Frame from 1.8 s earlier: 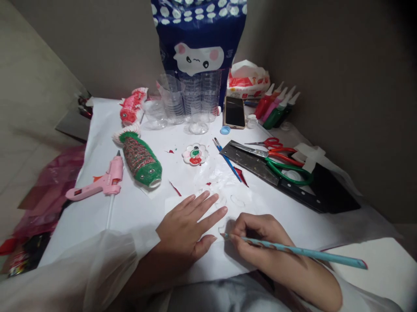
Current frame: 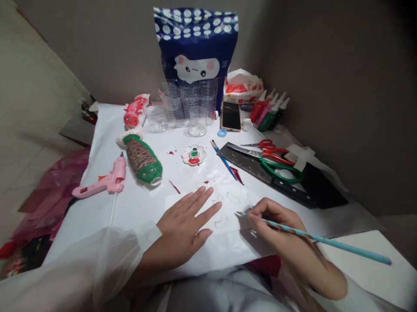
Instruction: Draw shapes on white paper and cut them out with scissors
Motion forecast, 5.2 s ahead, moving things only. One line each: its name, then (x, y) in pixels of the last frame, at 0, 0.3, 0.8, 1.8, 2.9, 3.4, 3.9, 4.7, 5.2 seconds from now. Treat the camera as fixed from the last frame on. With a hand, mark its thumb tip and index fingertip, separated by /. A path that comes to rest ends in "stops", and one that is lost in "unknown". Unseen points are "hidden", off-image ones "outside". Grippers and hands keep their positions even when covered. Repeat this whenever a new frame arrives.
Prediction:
light blue pencil: (309, 236) (307, 236) (303, 235) (304, 240) (325, 247) (307, 234) (301, 233) (302, 236) (305, 235)
white paper sheet: (212, 217) (213, 216) (218, 218) (219, 217) hidden (219, 217) stops
left hand: (207, 226)/(220, 205) (204, 230)/(219, 203) (230, 224)/(241, 200) (237, 225)/(242, 196) unknown
right hand: (250, 214)/(257, 223) (251, 219)/(256, 227) (249, 218)/(254, 225) (247, 217)/(252, 227) (264, 229)/(268, 237) (251, 219)/(255, 227) (246, 216)/(248, 224) stops

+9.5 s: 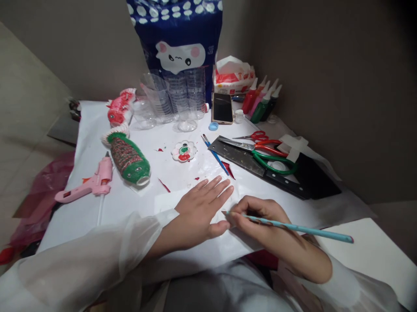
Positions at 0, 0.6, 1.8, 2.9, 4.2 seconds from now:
light blue pencil: (288, 226) (290, 225) (294, 224) (288, 216) (286, 210)
left hand: (227, 222)/(233, 191) (227, 223)/(233, 191) (229, 223)/(233, 190) (230, 225)/(234, 192) (233, 229)/(234, 192)
right hand: (234, 215)/(237, 225) (234, 212)/(237, 219) (238, 212)/(246, 221) (236, 213)/(246, 221) (238, 210)/(246, 217)

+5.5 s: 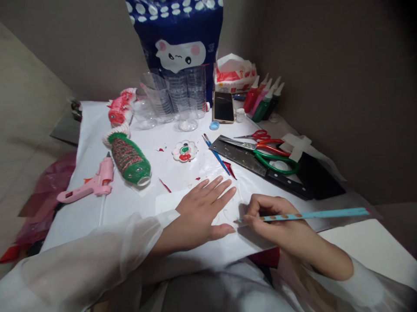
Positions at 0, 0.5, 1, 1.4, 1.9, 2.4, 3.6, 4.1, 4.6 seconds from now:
light blue pencil: (301, 216) (303, 228) (312, 221) (312, 225) (311, 239) (300, 252) (230, 178) (258, 193) (270, 197)
white paper sheet: (214, 218) (215, 218) (215, 218) (214, 218) (212, 216) (205, 227) (192, 214) (191, 210) (193, 210)
right hand: (248, 217)/(259, 226) (248, 221)/(256, 230) (251, 216)/(265, 224) (250, 219)/(263, 226) (250, 224)/(260, 234) (255, 222)/(247, 221) (233, 184)/(229, 185) (271, 208)/(265, 209) (271, 190)/(259, 189)

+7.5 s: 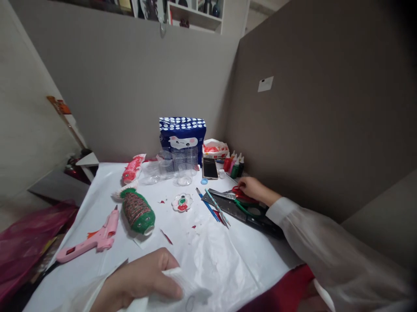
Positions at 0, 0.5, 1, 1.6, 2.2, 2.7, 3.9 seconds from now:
white paper sheet: (182, 295) (162, 303) (171, 300) (173, 275) (176, 270) (163, 257) (155, 268)
small red-handled scissors: (235, 191) (236, 191) (241, 176) (197, 234) (202, 226) (199, 256) (197, 275)
left hand: (172, 301)/(178, 288) (178, 280)/(175, 271) (179, 286)/(189, 277) (176, 255)/(181, 254) (186, 255)/(193, 245) (173, 235)/(172, 215) (172, 246)/(176, 222)
right hand: (234, 189)/(235, 185) (234, 189)/(235, 186) (238, 180)/(240, 181) (194, 248)/(197, 231) (193, 235)/(199, 239) (195, 276)/(210, 278) (202, 303)/(209, 293)

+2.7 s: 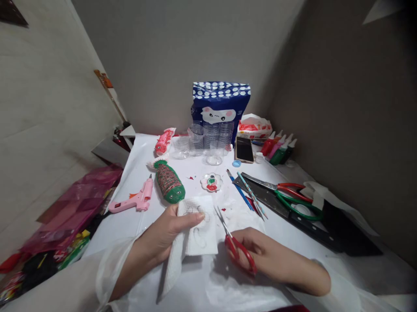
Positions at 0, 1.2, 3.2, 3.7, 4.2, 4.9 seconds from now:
white paper sheet: (194, 232) (187, 243) (188, 243) (189, 245) (192, 246) hidden
small red-handled scissors: (232, 241) (228, 258) (226, 254) (223, 258) (222, 257) (228, 260)
left hand: (207, 216)/(202, 192) (206, 227)/(208, 201) (205, 226)/(206, 201) (209, 232)/(209, 206) (210, 235)/(209, 204) unknown
right hand: (228, 261)/(244, 268) (233, 287)/(242, 282) (225, 281)/(242, 283) (227, 293)/(246, 284) (224, 287)/(240, 287) (219, 287)/(242, 287)

